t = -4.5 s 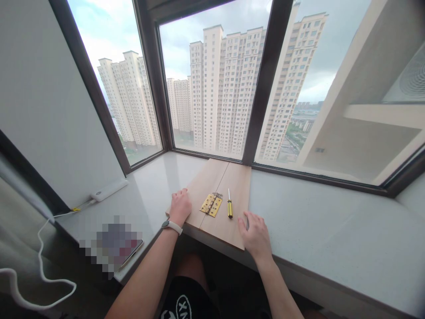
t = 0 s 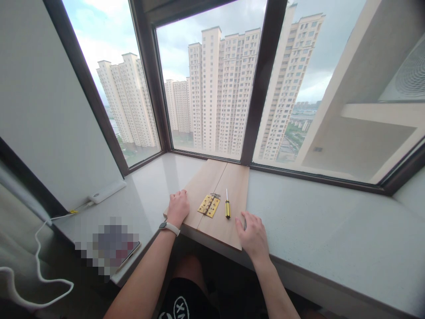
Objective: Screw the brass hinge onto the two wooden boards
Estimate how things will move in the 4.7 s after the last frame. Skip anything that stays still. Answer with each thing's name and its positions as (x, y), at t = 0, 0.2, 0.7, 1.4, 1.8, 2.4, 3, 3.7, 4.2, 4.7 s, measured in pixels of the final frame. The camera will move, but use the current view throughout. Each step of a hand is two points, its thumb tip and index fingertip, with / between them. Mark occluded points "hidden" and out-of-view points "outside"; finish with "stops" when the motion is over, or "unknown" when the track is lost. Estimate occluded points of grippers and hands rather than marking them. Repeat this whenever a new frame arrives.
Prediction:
light wooden board: (202, 193) (202, 193) (202, 193) (202, 193) (202, 193) (202, 193) (207, 194) (218, 199) stops
light wooden board: (228, 201) (228, 201) (228, 201) (228, 201) (228, 201) (228, 202) (232, 203) (247, 209) (246, 208) (243, 208)
yellow and black screwdriver: (228, 206) (228, 206) (228, 206) (228, 206) (228, 206) (228, 206) (232, 208) (248, 214) stops
small pile of screws: (215, 195) (215, 195) (215, 195) (215, 195) (215, 195) (215, 195) (220, 198) (233, 202) stops

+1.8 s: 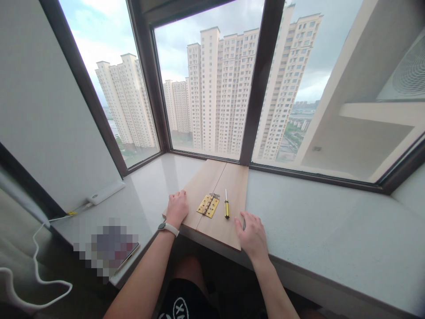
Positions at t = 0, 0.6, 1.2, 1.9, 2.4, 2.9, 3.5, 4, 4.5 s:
light wooden board: (201, 193) (201, 194) (206, 194) (218, 199) (217, 198) (216, 199) (227, 204) stops
light wooden board: (228, 201) (228, 202) (232, 203) (248, 209) (246, 208) (243, 208) (258, 214) stops
yellow and black screwdriver: (226, 206) (226, 206) (232, 209) (249, 214) (248, 214) (247, 214) (263, 221) stops
small pile of screws: (214, 195) (214, 195) (219, 198) (234, 203) (233, 202) (231, 203) (246, 208) stops
left hand: (185, 196)/(187, 195) (185, 195)/(187, 194) (190, 198)/(193, 196) (203, 207)/(207, 204) (205, 207)/(206, 203) (203, 202)/(204, 195) (217, 210)/(218, 203) (204, 233)/(201, 236) (220, 236)/(215, 226)
right hand: (239, 219)/(241, 213) (239, 219)/(240, 213) (246, 221)/(245, 217) (264, 227)/(263, 222) (264, 227)/(262, 221) (256, 219)/(259, 219) (277, 228)/(279, 227) (293, 275)/(295, 286) (267, 258)/(276, 256)

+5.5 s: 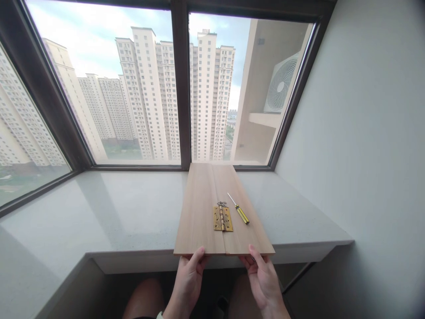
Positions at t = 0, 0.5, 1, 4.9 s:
brass hinge: (222, 219) (222, 219) (222, 219) (230, 226)
light wooden board: (201, 206) (202, 203) (201, 204) (213, 224)
light wooden board: (234, 206) (235, 202) (233, 203) (263, 241)
yellow and black screwdriver: (240, 211) (239, 207) (239, 208) (253, 227)
left hand: (202, 249)/(193, 235) (204, 242)/(195, 231) (205, 243)/(206, 248) (216, 213)/(213, 215)
right hand: (251, 248)/(255, 237) (248, 242)/(252, 232) (248, 242)/(245, 243) (229, 212)/(234, 213)

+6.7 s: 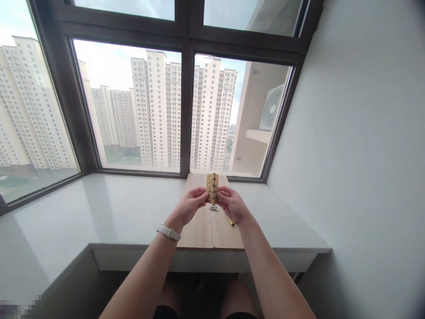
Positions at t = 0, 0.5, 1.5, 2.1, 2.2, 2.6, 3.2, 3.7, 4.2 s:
brass hinge: (212, 188) (218, 178) (218, 174) (218, 192) (217, 198) (216, 199) (210, 231) (211, 222) (212, 219)
left hand: (209, 194)/(210, 194) (213, 188)/(215, 187) (210, 182)/(212, 180) (205, 191)/(209, 188) (204, 194)/(210, 190) (203, 195)/(208, 190) (205, 231)/(203, 235) (205, 223)/(205, 223) (208, 226)/(207, 221)
right hand: (219, 192)/(216, 192) (222, 186)/(220, 186) (223, 182)/(222, 181) (227, 191)/(224, 189) (227, 195)/(224, 192) (219, 200)/(217, 197) (215, 230)/(217, 233) (217, 224)/(218, 224) (214, 227)/(216, 224)

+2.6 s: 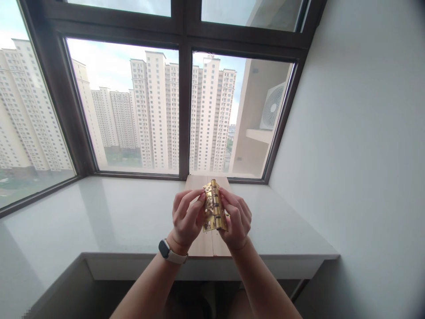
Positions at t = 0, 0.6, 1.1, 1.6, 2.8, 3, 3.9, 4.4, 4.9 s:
brass hinge: (215, 206) (210, 238) (211, 227) stops
left hand: (201, 203)/(206, 197) (204, 238)/(203, 243) (205, 228)/(205, 228) (208, 232)/(206, 227) (206, 233)/(206, 228) (206, 233)/(206, 227) (206, 232)/(208, 231) stops
right hand: (219, 208)/(217, 205) (216, 237)/(218, 240) (217, 230)/(218, 229) (215, 233)/(217, 230) (219, 214)/(214, 212) (218, 212)/(214, 212) (220, 226)/(214, 224) stops

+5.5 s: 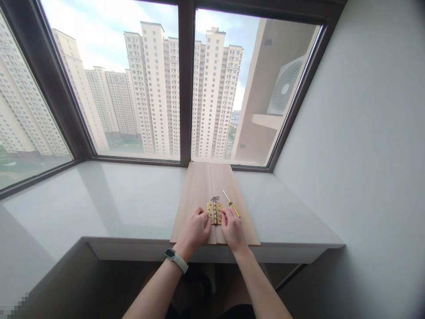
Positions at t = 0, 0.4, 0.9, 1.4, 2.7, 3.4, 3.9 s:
right hand: (225, 215)/(219, 213) (226, 214)/(221, 212) (226, 214)/(221, 213) (225, 214)/(221, 213) (214, 202)/(209, 203) (212, 203)/(209, 205) (209, 202)/(210, 205)

